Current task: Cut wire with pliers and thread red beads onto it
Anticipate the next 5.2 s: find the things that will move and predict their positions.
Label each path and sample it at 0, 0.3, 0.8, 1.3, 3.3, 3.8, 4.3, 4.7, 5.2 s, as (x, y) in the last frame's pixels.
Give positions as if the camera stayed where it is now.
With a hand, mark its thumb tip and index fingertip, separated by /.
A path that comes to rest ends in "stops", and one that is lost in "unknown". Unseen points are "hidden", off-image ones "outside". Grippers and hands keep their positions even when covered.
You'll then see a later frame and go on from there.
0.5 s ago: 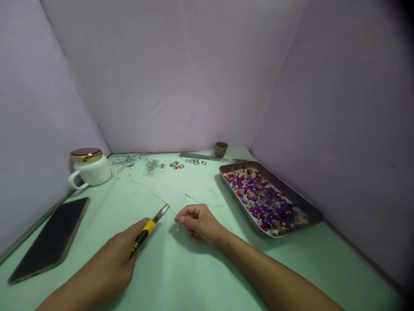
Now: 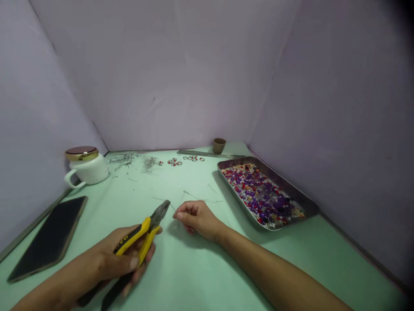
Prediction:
yellow and black pliers: (137, 244) (139, 234) (136, 236) (140, 227) (145, 235) (151, 255) (155, 255) (157, 255) (162, 258)
short straight wire: (174, 210) (173, 209) (173, 210) (173, 213) hidden (168, 207) (184, 195) (194, 215) (193, 222)
left hand: (143, 258)/(157, 242) (145, 251)/(156, 238) (143, 252)/(153, 239) (137, 244)/(151, 220) (140, 256)/(144, 254) (144, 274)/(168, 245) unknown
right hand: (175, 216)/(176, 220) (176, 217)/(181, 222) (176, 216)/(181, 221) (175, 216)/(181, 220) (217, 186)/(214, 186) (169, 214)/(169, 219) (187, 189)/(188, 192) (202, 203)/(202, 210) (201, 208)/(203, 214)

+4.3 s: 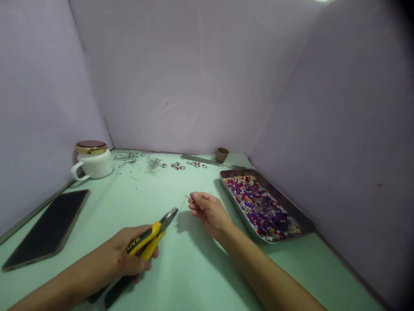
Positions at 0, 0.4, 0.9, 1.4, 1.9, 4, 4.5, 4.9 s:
short straight wire: (190, 199) (197, 220) (196, 226) (196, 221) (195, 224) stops
right hand: (193, 194)/(193, 196) (206, 209)/(205, 216) (205, 213)/(205, 219) (202, 216)/(203, 222) (203, 216)/(204, 223) (205, 214)/(208, 222) (203, 216)/(205, 221) (207, 211)/(207, 218)

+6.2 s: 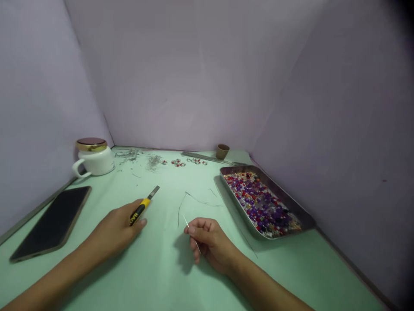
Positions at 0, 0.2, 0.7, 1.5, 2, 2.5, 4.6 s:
yellow and black pliers: (139, 210) (142, 199) (140, 181) (136, 188) (144, 192) (156, 222) (161, 225)
short straight wire: (191, 232) (192, 239) (192, 237) (192, 218) (190, 216) (197, 212) (199, 211)
left hand: (145, 220)/(147, 210) (146, 207)/(143, 200) (146, 186)/(138, 182) (129, 200)/(132, 192) (142, 207)/(147, 202) (157, 233)/(162, 233) (162, 245)/(164, 238)
right hand: (188, 228)/(186, 232) (189, 227)/(187, 231) (188, 229)/(186, 232) (194, 224)/(193, 227) (198, 226)/(193, 220) (195, 209)/(198, 213) (198, 211)/(194, 214)

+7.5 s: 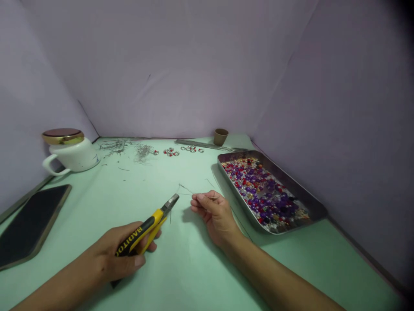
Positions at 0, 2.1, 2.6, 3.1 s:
short straight wire: (193, 196) (193, 227) stops
right hand: (198, 195)/(204, 198) (180, 214)/(180, 218) stops

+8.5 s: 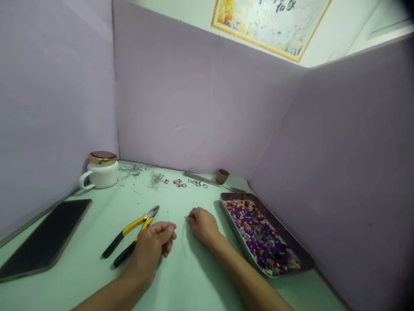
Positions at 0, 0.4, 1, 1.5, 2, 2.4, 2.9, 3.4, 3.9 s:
short straight wire: (169, 224) (183, 254) (183, 244) (183, 235) (177, 227) (178, 227) (182, 226) (188, 245) (191, 246)
long bent wire: (188, 217) (191, 229) (203, 224) (192, 239) (192, 240) (193, 238) (194, 233) (191, 235) (191, 235)
left hand: (177, 224)/(177, 229) (187, 252)/(184, 266) (170, 234)/(168, 243) (182, 245)/(175, 254) (176, 235)/(169, 243) (179, 235)/(171, 243) (182, 234)/(179, 241) (191, 249)/(189, 260) (192, 251)/(194, 263)
right hand: (191, 220)/(190, 221) (193, 229)/(190, 227) (205, 226)/(204, 226) (193, 240)/(190, 241) (194, 247)/(191, 247) (195, 242)/(192, 247) (196, 236)/(193, 237) (194, 238)/(189, 235) (195, 239)/(189, 235)

